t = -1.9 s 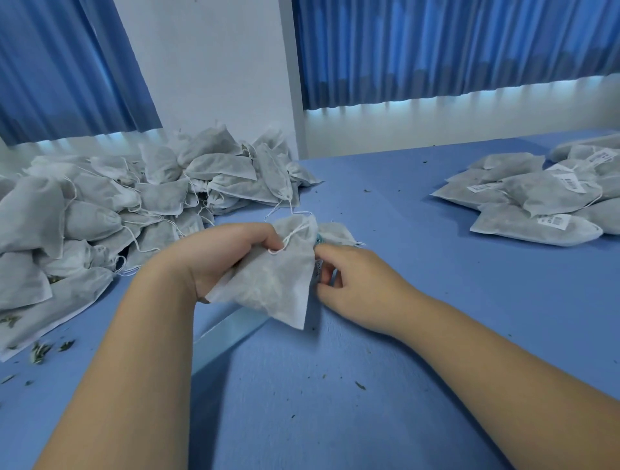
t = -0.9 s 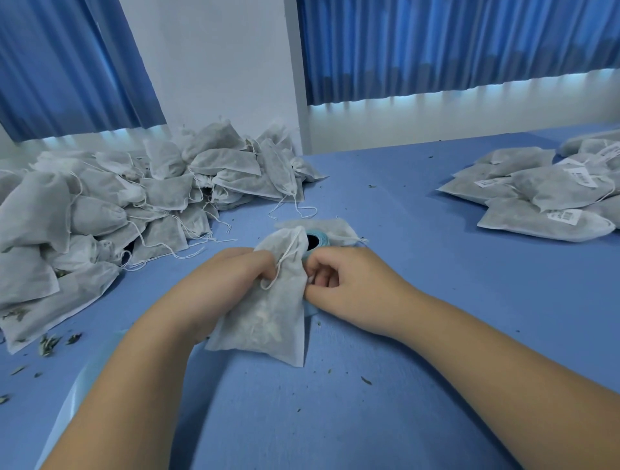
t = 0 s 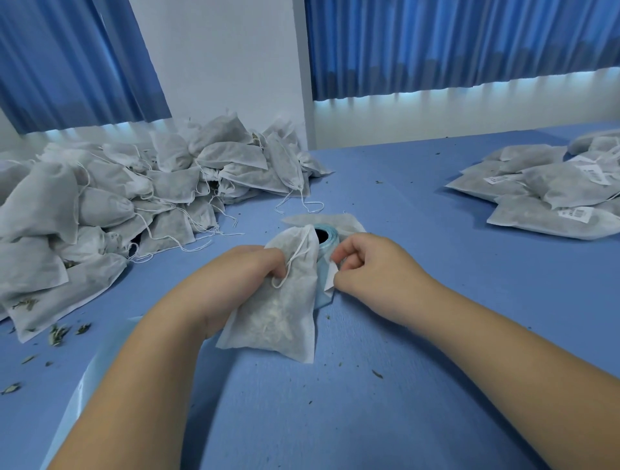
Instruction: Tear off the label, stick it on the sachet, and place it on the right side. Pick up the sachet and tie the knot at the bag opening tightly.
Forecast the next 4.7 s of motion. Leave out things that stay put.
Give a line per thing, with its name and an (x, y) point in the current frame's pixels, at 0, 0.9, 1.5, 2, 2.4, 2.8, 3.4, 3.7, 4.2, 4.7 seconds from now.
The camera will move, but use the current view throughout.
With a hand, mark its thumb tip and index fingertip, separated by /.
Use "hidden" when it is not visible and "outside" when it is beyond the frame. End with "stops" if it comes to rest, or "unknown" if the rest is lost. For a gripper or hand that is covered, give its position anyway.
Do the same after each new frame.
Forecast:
white drawstring sachet: (279, 302) (324, 308) (322, 295) (302, 281) (315, 283) (323, 280) (360, 202) (538, 131) (548, 152) (548, 152)
white barcode label: (330, 277) (327, 208) (317, 233) (300, 236) (315, 242) (321, 250) (355, 170) hidden hidden hidden
left hand: (279, 278)/(279, 280) (324, 271)/(342, 261) (317, 268)/(345, 264) (309, 231)/(333, 225) (330, 219)/(323, 244) (335, 221)/(329, 243) (353, 180)/(360, 182) (387, 183)/(387, 176) (328, 186)/(337, 173) (268, 188)/(272, 191)
right hand: (337, 274)/(328, 261) (343, 229)/(316, 214) (346, 233)/(320, 232) (340, 258)/(303, 246) (306, 256)/(318, 242) (320, 234)/(318, 246) (375, 204)/(369, 210) (523, 161)/(521, 160) (386, 205)/(383, 207) (367, 208)/(366, 209)

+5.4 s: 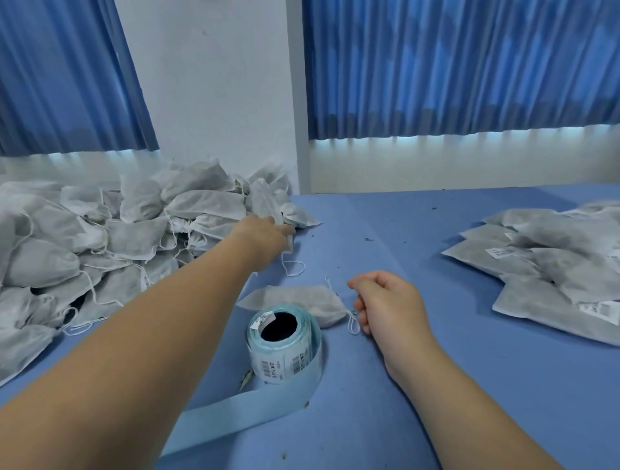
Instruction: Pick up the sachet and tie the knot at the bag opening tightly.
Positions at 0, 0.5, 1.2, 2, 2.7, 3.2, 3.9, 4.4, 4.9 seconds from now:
white drawstring sachet: (267, 206) (274, 205) (256, 429) (240, 430) (248, 458) (248, 454) (248, 463) (250, 462) (251, 440)
left hand: (261, 250)/(279, 241) (283, 211)/(278, 214) (331, 326)/(305, 345) (313, 300)/(313, 346) (340, 322)/(339, 356) (299, 306)/(292, 329) (313, 319)/(306, 354) (324, 323)/(312, 347) (323, 311)/(305, 327)
right hand: (354, 285)/(348, 290) (348, 291)/(346, 297) (292, 283)/(285, 310) (334, 294)/(337, 312) (324, 295)/(336, 317) (342, 270)/(341, 256) (315, 322)/(314, 333) (329, 344)/(327, 346) (326, 327)/(327, 322)

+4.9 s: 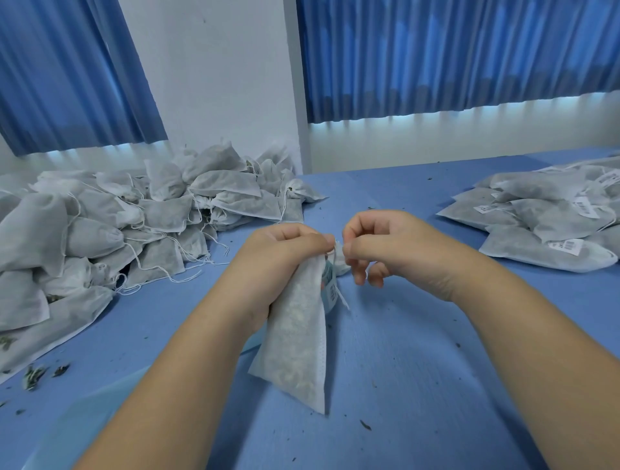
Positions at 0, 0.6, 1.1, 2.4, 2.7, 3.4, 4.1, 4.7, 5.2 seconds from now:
white drawstring sachet: (295, 334) (294, 335) (296, 343) (295, 322) (296, 324) (291, 331) (275, 328) (277, 325) (311, 328)
left hand: (341, 245)/(329, 256) (334, 236)/(328, 256) (331, 246)/(333, 257) (325, 231)/(327, 246) (322, 226)/(321, 248) (332, 233)/(333, 253) (316, 231)/(309, 252) (307, 224)/(302, 243) (352, 265)/(347, 267)
right hand: (345, 255)/(345, 254) (339, 252)/(331, 246) (340, 255)/(334, 262) (341, 230)/(336, 234) (320, 234)/(325, 245) (341, 235)/(350, 244) (351, 236)/(356, 242) (350, 224)/(357, 238) (397, 187)/(414, 197)

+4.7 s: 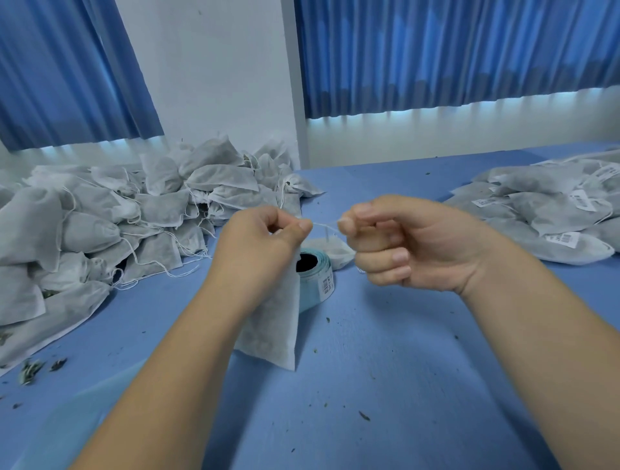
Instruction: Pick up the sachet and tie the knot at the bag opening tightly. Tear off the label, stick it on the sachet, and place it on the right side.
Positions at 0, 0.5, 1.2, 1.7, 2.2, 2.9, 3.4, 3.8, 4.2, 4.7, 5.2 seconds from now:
white drawstring sachet: (275, 318) (309, 321) (335, 266) (314, 257) (295, 246) (287, 316) (249, 311) (251, 317) (249, 320) (246, 319) (241, 315)
blue roll of barcode labels: (313, 275) (313, 275) (313, 275) (313, 275) (313, 275) (331, 276) (331, 266) (316, 263) stops
white barcode label: hidden hidden hidden hidden hidden hidden (313, 291) (309, 290) (312, 294) (317, 299) (322, 305)
left hand: (306, 217)/(300, 236) (351, 258)/(345, 260) (344, 218)/(339, 255) (309, 204)/(325, 229) (290, 222)/(297, 234) (301, 277)/(299, 292) (271, 279)/(257, 291) (269, 289)/(264, 303) (268, 289)/(265, 307) (265, 291)/(266, 308) (261, 291)/(261, 308)
right hand: (348, 215)/(356, 230) (396, 179)/(413, 189) (348, 207)/(346, 211) (328, 236)/(313, 238) (356, 229)/(346, 223) (315, 280)/(333, 280) (325, 291)/(330, 259) (295, 305)/(299, 297) (304, 292)/(310, 300) (322, 296)/(320, 281) (322, 312)/(314, 299)

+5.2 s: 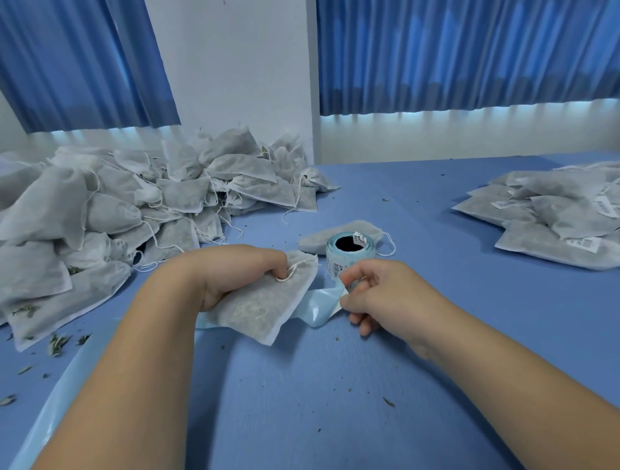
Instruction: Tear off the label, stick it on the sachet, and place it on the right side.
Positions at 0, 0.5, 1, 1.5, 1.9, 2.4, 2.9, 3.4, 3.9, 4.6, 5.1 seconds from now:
white drawstring sachet: (264, 300) (258, 299) (271, 280) (335, 305) (323, 293) (317, 288) (353, 274) (385, 274) (394, 249) outside outside
white drawstring sachet: (334, 234) (334, 234) (334, 234) (334, 234) (334, 234) (334, 234) (334, 234) (334, 234) (334, 234) (334, 234) (368, 234)
white barcode label: (344, 295) (347, 297) (360, 274) (368, 218) (353, 242) (341, 254) (361, 234) (384, 239) (407, 221) outside outside
left hand: (285, 278)/(283, 295) (280, 277)/(276, 292) (289, 260)/(292, 267) (357, 268)/(364, 279) (351, 261)/(367, 272) (337, 265)/(358, 269) (374, 226)/(380, 252) (379, 234)/(392, 252) (392, 193)/(406, 220) (424, 181)/(435, 179) (372, 226)/(382, 228)
right hand: (343, 302)/(337, 289) (360, 296)/(339, 287) (368, 276)/(344, 261) (381, 227)/(374, 214) (368, 246)/(352, 245) (364, 266)/(335, 259) (358, 243)/(375, 227) (394, 214)/(375, 242) (401, 277)/(392, 268) (496, 213)/(494, 211) (441, 221)/(436, 224)

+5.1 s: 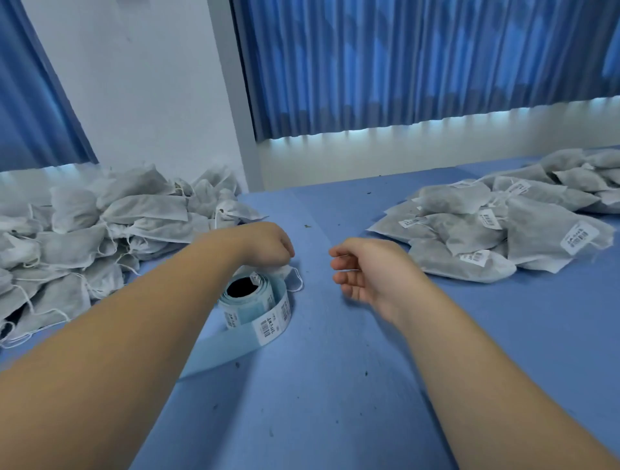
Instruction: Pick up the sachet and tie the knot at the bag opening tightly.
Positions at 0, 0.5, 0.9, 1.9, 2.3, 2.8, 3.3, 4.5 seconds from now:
white drawstring sachet: (271, 270) (260, 267) (229, 276) (149, 436) (178, 421) (167, 454) (172, 445) (149, 456)
left hand: (279, 260)/(291, 261) (277, 249)/(279, 252) (276, 219)/(289, 215) (228, 297)/(245, 320) (239, 270)/(248, 295) (257, 305)/(262, 328) (230, 291)/(222, 313) (231, 320)/(228, 351)
right hand: (334, 252)/(329, 255) (329, 257)/(324, 259) (265, 249)/(280, 203) (251, 280)/(251, 292) (249, 278)/(248, 295) (259, 278)/(253, 288) (257, 276)/(252, 275) (241, 336)/(236, 340)

